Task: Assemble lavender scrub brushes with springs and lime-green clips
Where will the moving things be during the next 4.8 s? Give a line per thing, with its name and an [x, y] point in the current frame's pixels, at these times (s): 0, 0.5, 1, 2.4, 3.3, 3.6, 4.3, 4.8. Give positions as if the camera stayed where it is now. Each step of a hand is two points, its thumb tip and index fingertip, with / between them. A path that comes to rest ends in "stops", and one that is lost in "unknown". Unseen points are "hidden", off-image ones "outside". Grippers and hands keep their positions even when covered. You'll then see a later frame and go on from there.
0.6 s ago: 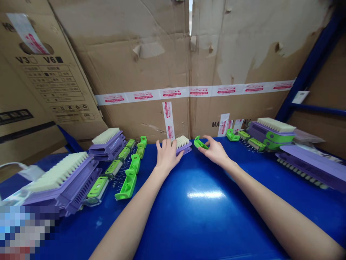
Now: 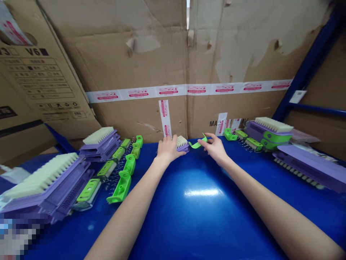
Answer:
lime-green end clip: [198, 143] [196, 153] [195, 152] [193, 145] [191, 149] [191, 149] [192, 147] [192, 145]
left hand: [185, 153]/[176, 137] [185, 158]/[176, 141] [193, 160]/[183, 142] [187, 152]/[183, 138] [186, 154]/[183, 140] [186, 155]/[185, 142] [189, 157]/[186, 140] [191, 159]/[187, 141]
right hand: [198, 140]/[203, 135] [196, 142]/[195, 144] [194, 143]/[193, 143] [194, 143]/[192, 135] [191, 147]/[186, 140] [191, 147]/[187, 141] [192, 145]/[188, 136] [190, 148]/[189, 136]

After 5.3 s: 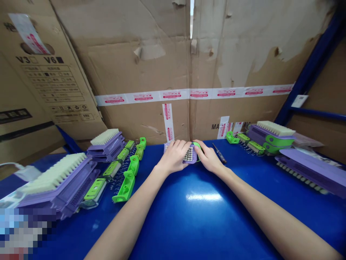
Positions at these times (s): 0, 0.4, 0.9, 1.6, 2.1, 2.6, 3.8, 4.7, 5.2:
left hand: [191, 160]/[192, 144] [192, 161]/[192, 145] [190, 160]/[191, 143] [191, 159]/[191, 142] [189, 159]/[193, 143] [188, 160]/[193, 144] [185, 157]/[178, 142] [182, 147]/[173, 140] [184, 147]/[174, 141]

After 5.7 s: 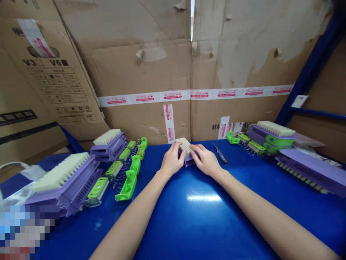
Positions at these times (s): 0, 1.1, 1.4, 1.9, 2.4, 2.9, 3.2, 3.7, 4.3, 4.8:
left hand: [185, 150]/[183, 144] [189, 155]/[186, 148] [189, 155]/[186, 147] [189, 155]/[186, 147] [189, 156]/[187, 148] [189, 155]/[187, 147] [188, 155]/[186, 149] [186, 154]/[184, 151] [184, 152]/[181, 152] [177, 149]/[175, 150]

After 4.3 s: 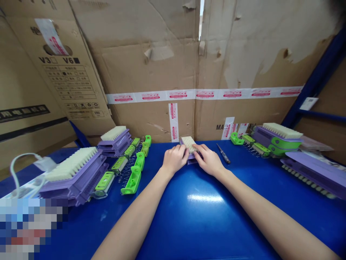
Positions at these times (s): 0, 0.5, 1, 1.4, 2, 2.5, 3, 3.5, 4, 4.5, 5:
lime-green end clip: [139, 162] [139, 162] [139, 162] [139, 162] [139, 162] [139, 162] [139, 162] [139, 162] [143, 161] [146, 162] [146, 168]
left hand: [187, 150]/[184, 150] [180, 147]/[178, 148] [177, 151]/[173, 150] [177, 152]/[174, 156] [162, 148]/[156, 147] [158, 153]/[154, 149] [160, 152]/[155, 149] [160, 152]/[155, 149] [164, 152]/[158, 150] [164, 151]/[160, 150] [166, 152]/[163, 150]

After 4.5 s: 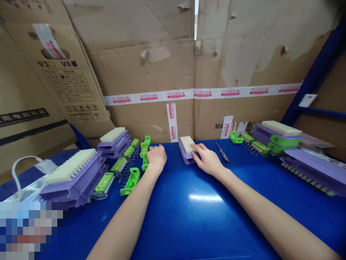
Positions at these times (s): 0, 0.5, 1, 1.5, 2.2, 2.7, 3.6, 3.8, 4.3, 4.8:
lime-green end clip: [145, 162] [145, 169] [146, 168] [146, 166] [155, 156] [153, 156] [151, 157] [151, 159] [139, 163] [139, 163]
left hand: [163, 152]/[160, 150] [165, 152]/[162, 151] [165, 153]/[162, 151] [167, 151]/[163, 150] [174, 154]/[174, 151] [169, 152]/[164, 147] [163, 154]/[166, 154] [163, 153]/[165, 154] [151, 157]/[153, 155] [149, 155]/[148, 153]

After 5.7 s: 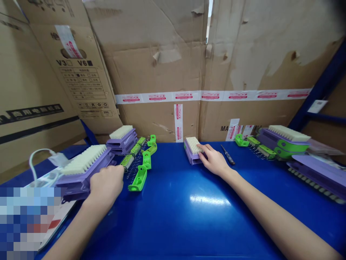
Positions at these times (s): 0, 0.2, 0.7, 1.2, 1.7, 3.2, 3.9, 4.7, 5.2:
lavender scrub brush with white bristles: [193, 150] [193, 150] [194, 150] [198, 145] stops
clear plastic box with white insert: hidden hidden [166, 152] [182, 150] [185, 152] [184, 150] [180, 152] stops
flat lime-green slotted lid: hidden hidden [164, 150] [176, 149] [187, 149] [189, 162] [189, 162] [189, 162] hidden
left hand: [117, 176]/[120, 176] [114, 176]/[117, 178] [158, 156]/[158, 156] [177, 154]/[180, 150] [182, 153]/[185, 151] [184, 153]/[181, 153] unknown

